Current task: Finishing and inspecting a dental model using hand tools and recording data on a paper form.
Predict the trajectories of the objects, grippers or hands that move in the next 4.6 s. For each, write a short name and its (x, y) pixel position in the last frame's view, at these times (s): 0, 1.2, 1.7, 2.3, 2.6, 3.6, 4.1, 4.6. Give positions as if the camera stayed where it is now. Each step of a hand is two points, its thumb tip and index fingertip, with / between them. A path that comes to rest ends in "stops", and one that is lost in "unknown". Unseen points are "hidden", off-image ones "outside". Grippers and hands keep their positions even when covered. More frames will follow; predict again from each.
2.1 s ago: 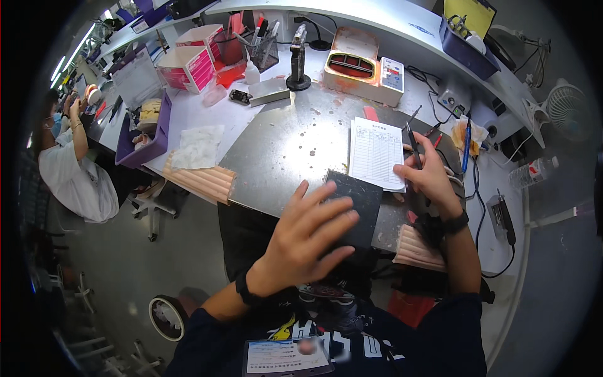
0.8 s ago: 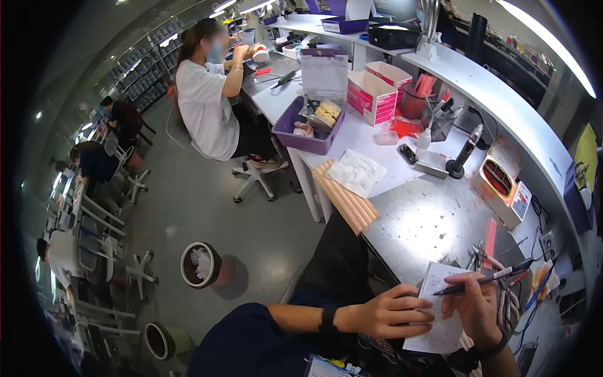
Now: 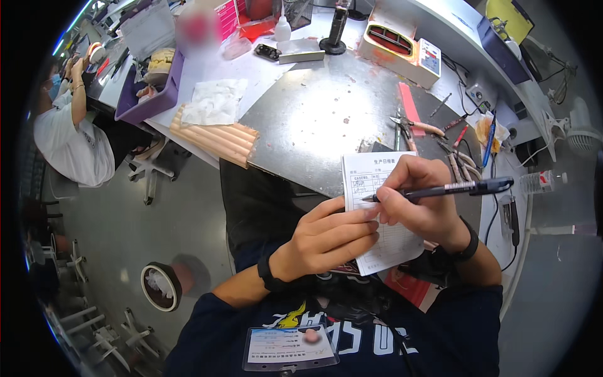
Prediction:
left hand: (364, 238)/(373, 234) (374, 244)/(372, 237) (376, 241)/(375, 236) (370, 243)/(374, 238) (369, 240)/(373, 237) (363, 245)/(365, 244) (364, 244)/(364, 241) (372, 239)/(367, 239)
right hand: (379, 193)/(389, 197) (386, 198)/(399, 201) (393, 197)/(407, 196) (380, 197)/(394, 201) (386, 193)/(397, 198) (390, 197)/(402, 203) (386, 199)/(402, 200) (396, 195)/(410, 196)

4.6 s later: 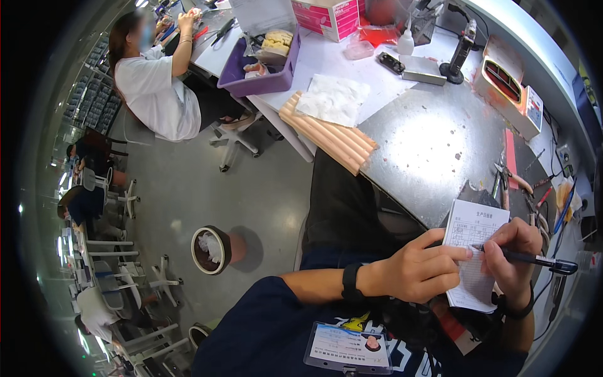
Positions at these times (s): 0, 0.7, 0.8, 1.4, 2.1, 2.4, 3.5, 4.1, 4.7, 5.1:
white paper form pad: (475, 254) (468, 257) (468, 258) (468, 260) (461, 265) (476, 242) (477, 236) (475, 243) (457, 265) (456, 269)
black pen: (526, 258) (525, 260) (525, 262) (525, 263) (531, 271) hidden hidden (492, 255) (523, 272) (523, 275)
left hand: (454, 278)/(450, 277) (446, 277)/(447, 278) (446, 277)/(448, 278) (446, 278)/(448, 279) (441, 290)/(440, 287) (452, 293)/(457, 291) (453, 286)/(454, 287) (454, 287)/(454, 284) (446, 280)/(446, 280) (448, 284)/(445, 284)
right hand: (486, 244)/(496, 248) (481, 245)/(491, 252) (482, 245)/(491, 253) (479, 248)/(491, 253) (484, 256)/(494, 260) (500, 257)/(500, 264) (499, 254)/(501, 259) (497, 251)/(497, 257) (481, 252)/(491, 256) (479, 258)/(491, 259)

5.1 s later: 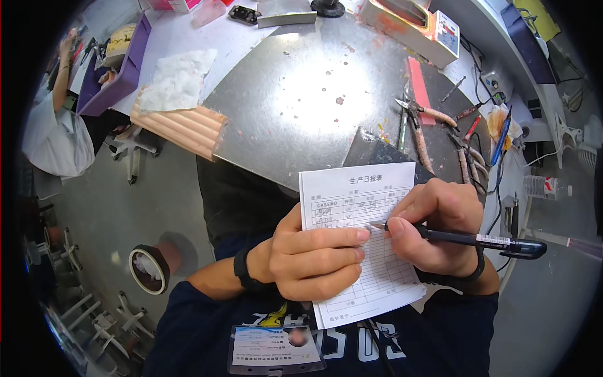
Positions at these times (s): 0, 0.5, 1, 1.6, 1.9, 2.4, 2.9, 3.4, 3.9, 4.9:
white paper form pad: (362, 243) (367, 235) (371, 233) (374, 208) (373, 184) (373, 176) (373, 217) (363, 230) (360, 229) (375, 225)
black pen: (462, 238) (462, 230) (466, 231) hidden hidden hidden (475, 226) (470, 220) (462, 223) (473, 214)
left hand: (356, 263)/(351, 267) (355, 260)/(347, 262) (363, 266)/(357, 263) (357, 269)/(363, 266) (358, 261)/(358, 265) (353, 259)/(356, 259) (366, 257)/(361, 255) (355, 250)/(356, 255) (360, 255)/(361, 259) (368, 258)/(360, 258)
right hand: (389, 225)/(409, 223) (396, 218)/(408, 218) (415, 211)/(431, 207) (406, 216)/(421, 216) (425, 215)/(432, 216) (431, 206)/(436, 208) (419, 220)/(428, 207) (396, 214)/(409, 210) (388, 214)/(409, 210) (424, 208)/(432, 201)

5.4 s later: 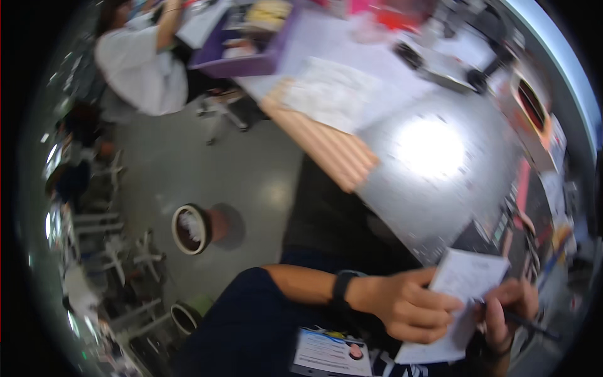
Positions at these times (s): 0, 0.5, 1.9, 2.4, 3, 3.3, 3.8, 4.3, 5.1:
white paper form pad: (457, 303) (444, 303) (437, 307) (438, 305) (437, 306) (439, 305) (467, 319) hidden hidden
black pen: (518, 320) (516, 325) (520, 321) (520, 316) (519, 320) (526, 314) (491, 353) hidden hidden
left hand: (440, 320)/(434, 322) (430, 318)/(431, 326) (425, 322)/(424, 329) (426, 323)/(425, 329) (427, 323)/(424, 330) (424, 323)/(423, 330) (430, 334)/(444, 341) (234, 21)/(227, 11) outside
right hand: (490, 300)/(496, 304) (482, 299)/(490, 305) (490, 299)/(493, 304) (485, 298)/(492, 301) (479, 300)/(491, 302) (493, 294)/(499, 296) (473, 335)/(500, 329) (519, 365)/(518, 363) (534, 338)/(540, 332)

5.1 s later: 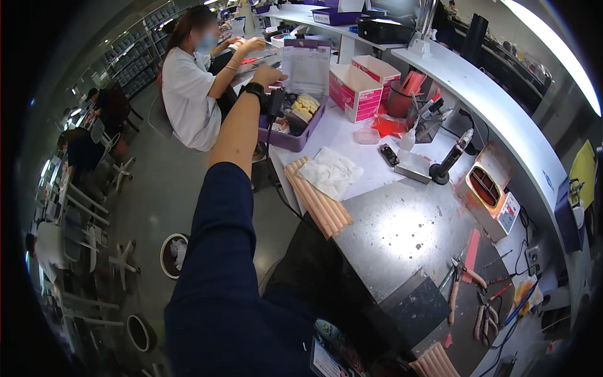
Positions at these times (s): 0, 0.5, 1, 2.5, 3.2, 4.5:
purple tray with dental models and order sheet: (295, 121) (291, 118) (311, 127) (304, 125) (334, 164) (349, 188)
small black stamp: (389, 155) (389, 155) (389, 155) (338, 156) (389, 198) (382, 111)
left hand: (288, 79)/(286, 77) (281, 67)/(280, 69) (292, 95)/(292, 99) (308, 63)/(303, 44) (341, 84)/(349, 53) (365, 112)/(382, 91)

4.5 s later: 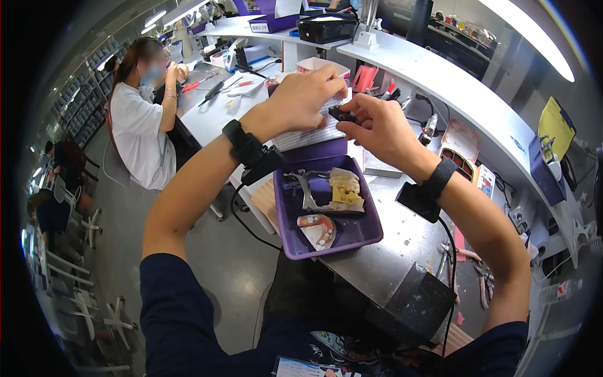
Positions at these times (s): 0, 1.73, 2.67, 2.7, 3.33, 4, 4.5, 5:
purple tray with dental models and order sheet: (326, 207) (286, 208) (240, 151) stops
small black stamp: (342, 115) (510, 284) (391, 193) (385, 189) (286, 118) (299, 139) stops
left hand: (322, 119)/(338, 93) (264, 214)/(266, 198) (247, 157)/(236, 130) (280, 168)/(271, 130) (285, 125)/(282, 116) (245, 138)/(241, 142) (244, 243)/(244, 249) (407, 365)/(414, 350)
right hand: (341, 128)/(346, 115) (521, 297)/(522, 287) (403, 202)/(403, 194) (402, 200)/(402, 192) (542, 351)/(535, 349) unknown

